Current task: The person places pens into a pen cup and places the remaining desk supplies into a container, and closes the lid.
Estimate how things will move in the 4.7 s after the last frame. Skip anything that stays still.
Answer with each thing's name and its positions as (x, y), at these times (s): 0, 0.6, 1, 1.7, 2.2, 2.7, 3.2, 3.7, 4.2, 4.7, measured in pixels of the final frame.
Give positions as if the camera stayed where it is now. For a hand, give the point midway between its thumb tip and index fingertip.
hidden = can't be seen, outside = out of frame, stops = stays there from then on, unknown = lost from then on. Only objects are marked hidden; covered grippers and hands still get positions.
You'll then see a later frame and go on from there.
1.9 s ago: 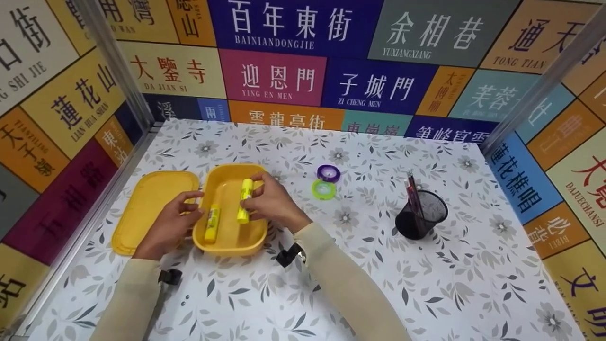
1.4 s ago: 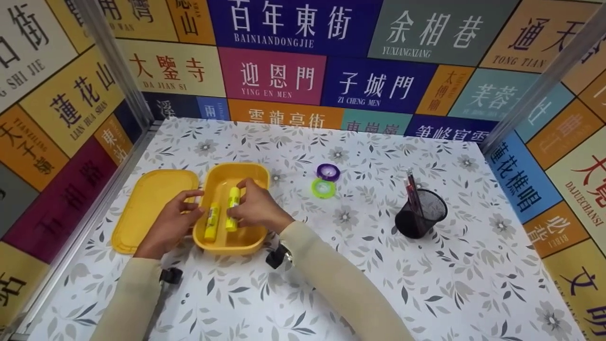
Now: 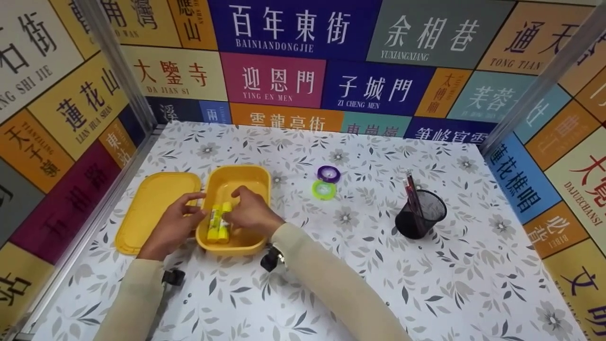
right hand: (234, 202) (238, 195) (246, 188) (289, 173) (315, 173) (329, 181) stops

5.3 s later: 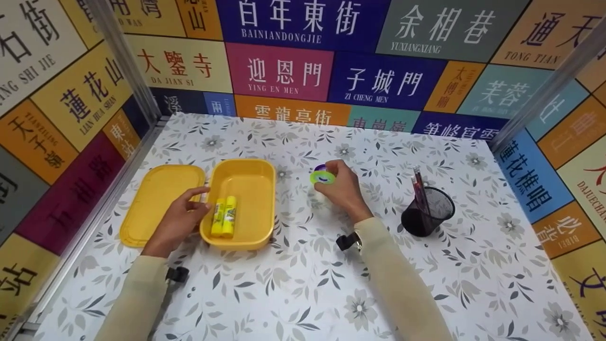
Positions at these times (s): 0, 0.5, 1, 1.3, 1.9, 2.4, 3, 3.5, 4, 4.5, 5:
green tape roll: (322, 178) (302, 175) (287, 175) (280, 175) (260, 178) (249, 178) (243, 182) (247, 185) (248, 195) stops
right hand: (327, 170) (305, 167) (289, 167) (283, 167) (262, 171) (253, 171) (249, 174) (250, 174) (248, 173) (265, 160) (283, 157)

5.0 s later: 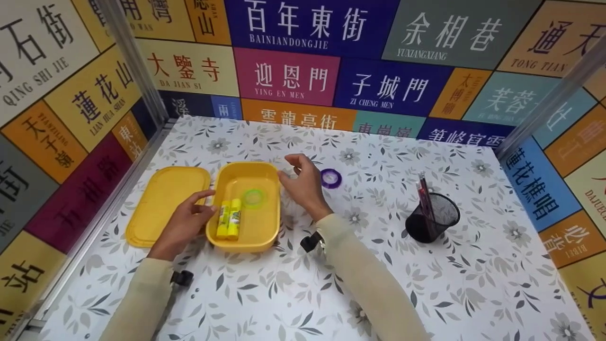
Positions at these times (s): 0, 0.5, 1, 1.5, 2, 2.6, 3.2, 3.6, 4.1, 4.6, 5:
purple tape roll: (329, 178) (329, 178) (329, 178) (329, 178) (328, 176) (328, 177) (329, 178) (326, 176) (318, 173) (311, 174) (296, 178)
right hand: (288, 161) (303, 161) (316, 161) (328, 164) (333, 169) (334, 172) (335, 172) (331, 170) (323, 166) (315, 166) (300, 170)

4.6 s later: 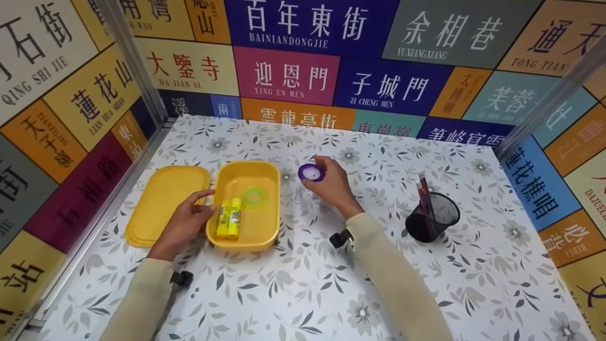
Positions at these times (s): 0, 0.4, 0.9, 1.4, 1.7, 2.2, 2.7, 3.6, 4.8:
purple tape roll: (312, 173) (297, 177) (282, 184) (268, 194) (259, 201) (252, 209) (249, 214) (255, 227) (257, 226)
left hand: (221, 193) (221, 193) (221, 193) (221, 193) (221, 193) (221, 194) (221, 194) (221, 194) (208, 195)
right hand: (315, 165) (301, 169) (285, 176) (270, 185) (262, 193) (256, 203) (253, 206) (257, 199) (292, 188)

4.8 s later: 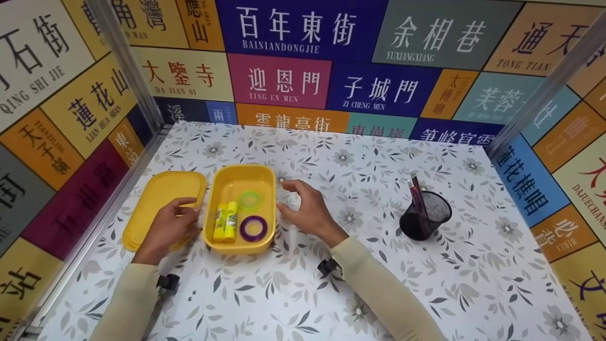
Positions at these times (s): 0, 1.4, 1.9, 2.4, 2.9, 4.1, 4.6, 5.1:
yellow container lid: (165, 210) (169, 211) (169, 211) (168, 211) (169, 211) (177, 205) (178, 198) (181, 195)
left hand: (204, 199) (155, 207) (151, 207) (143, 210) (140, 214) (151, 206) (153, 195) (160, 184)

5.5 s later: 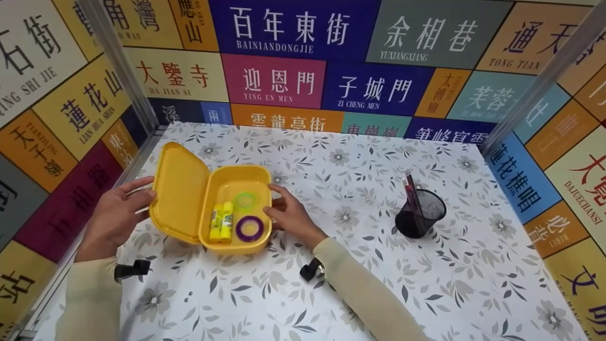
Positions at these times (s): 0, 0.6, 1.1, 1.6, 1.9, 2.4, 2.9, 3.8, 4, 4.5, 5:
yellow container lid: (180, 193) (187, 187) (206, 186) (218, 189) (224, 192) (228, 196) (229, 196) (233, 196) (232, 198) (233, 201) (235, 201)
left hand: (163, 180) (185, 172) (214, 173) (238, 178) (248, 182) (257, 189) (253, 187) (210, 188) (209, 190) stops
right hand: (272, 191) (273, 189) (275, 183) (260, 181) (255, 180) (256, 183) (257, 185) (270, 184) (271, 183) (270, 189) (272, 190)

